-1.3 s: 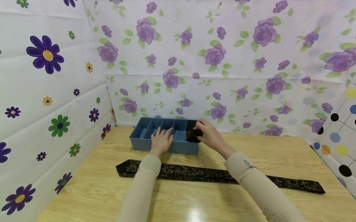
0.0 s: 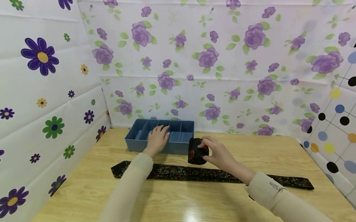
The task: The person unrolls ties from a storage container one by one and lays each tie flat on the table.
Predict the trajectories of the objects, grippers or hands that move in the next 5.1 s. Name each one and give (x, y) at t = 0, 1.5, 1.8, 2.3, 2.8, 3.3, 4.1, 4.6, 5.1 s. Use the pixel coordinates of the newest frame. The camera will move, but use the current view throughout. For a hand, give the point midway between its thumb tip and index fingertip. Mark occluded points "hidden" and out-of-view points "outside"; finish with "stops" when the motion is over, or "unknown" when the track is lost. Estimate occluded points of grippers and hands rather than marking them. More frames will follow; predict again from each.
dark tie with red-orange flowers: (196, 152) (197, 189) (196, 189) (196, 190) (195, 189) (194, 190) (197, 191) (199, 193) (200, 194)
left hand: (168, 130) (192, 181) (192, 182) (192, 182) (189, 182) (187, 182) (189, 189) (193, 190) (192, 191)
right hand: (199, 152) (198, 185) (197, 184) (197, 184) (195, 183) (197, 183) (200, 184) (202, 185) (204, 186)

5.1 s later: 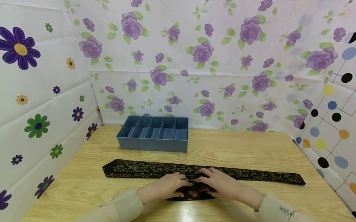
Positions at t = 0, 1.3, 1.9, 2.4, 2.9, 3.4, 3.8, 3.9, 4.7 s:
dark tie with red-orange flowers: (194, 192) (197, 190) (197, 190) (193, 190) (192, 190) (197, 190) (205, 191) (205, 191) (207, 191)
left hand: (186, 190) (185, 191) (183, 190) (177, 190) (173, 190) (183, 191) (196, 193) stops
right hand: (198, 184) (208, 185) (211, 185) (208, 188) (209, 186) (210, 186) (211, 187) (212, 187) (217, 187)

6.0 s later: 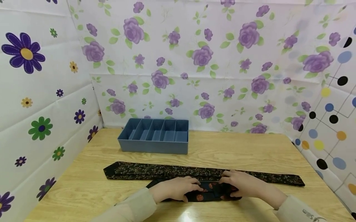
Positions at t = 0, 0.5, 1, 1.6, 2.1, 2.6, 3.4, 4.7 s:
dark tie with red-orange flowers: (208, 192) (204, 192) (202, 192) (200, 191) (200, 191) (199, 191) (198, 191) (219, 193)
left hand: (194, 195) (189, 195) (184, 195) (183, 195) (183, 193) (182, 194) (179, 194) (209, 195)

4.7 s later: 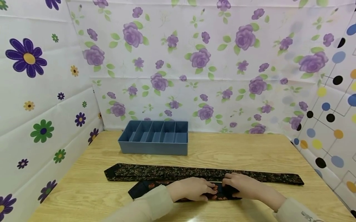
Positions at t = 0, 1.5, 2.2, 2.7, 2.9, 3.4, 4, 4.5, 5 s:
dark tie with red-orange flowers: (219, 192) (222, 192) (221, 191) (218, 192) (218, 192) (217, 192) (212, 191) (209, 191) (208, 192)
left hand: (209, 195) (208, 196) (206, 196) (203, 197) (202, 197) (201, 196) (196, 196) (194, 195) (198, 194)
right hand: (224, 191) (234, 191) (236, 191) (236, 192) (236, 192) (238, 193) stops

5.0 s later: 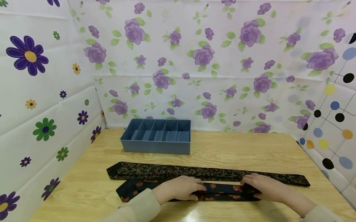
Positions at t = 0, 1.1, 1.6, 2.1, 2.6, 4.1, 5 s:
dark tie with red-orange flowers: (211, 192) (171, 187) (171, 186) (172, 186) (172, 186) (174, 186) (182, 187)
left hand: (200, 194) (221, 198) (221, 197) (221, 197) (220, 196) (232, 194) (235, 196)
right hand: (242, 191) (244, 192) (246, 192) (250, 195) (255, 195) (262, 192) (268, 194)

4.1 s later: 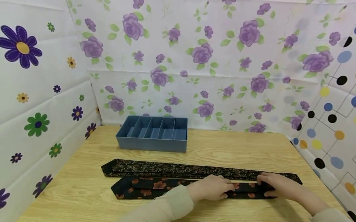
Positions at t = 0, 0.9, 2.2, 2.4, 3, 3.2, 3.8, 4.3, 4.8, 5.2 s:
dark tie with red-orange flowers: (170, 184) (178, 185) (171, 185) (172, 185) (176, 186) stops
left hand: (228, 193) (230, 194) (214, 196) (217, 196) (230, 197) (229, 198) (227, 197) (222, 195) (225, 198) (230, 199)
right hand: (257, 191) (262, 193) (250, 195) (252, 194) (258, 195) (259, 193) (263, 196) (259, 197) (259, 193) (262, 194)

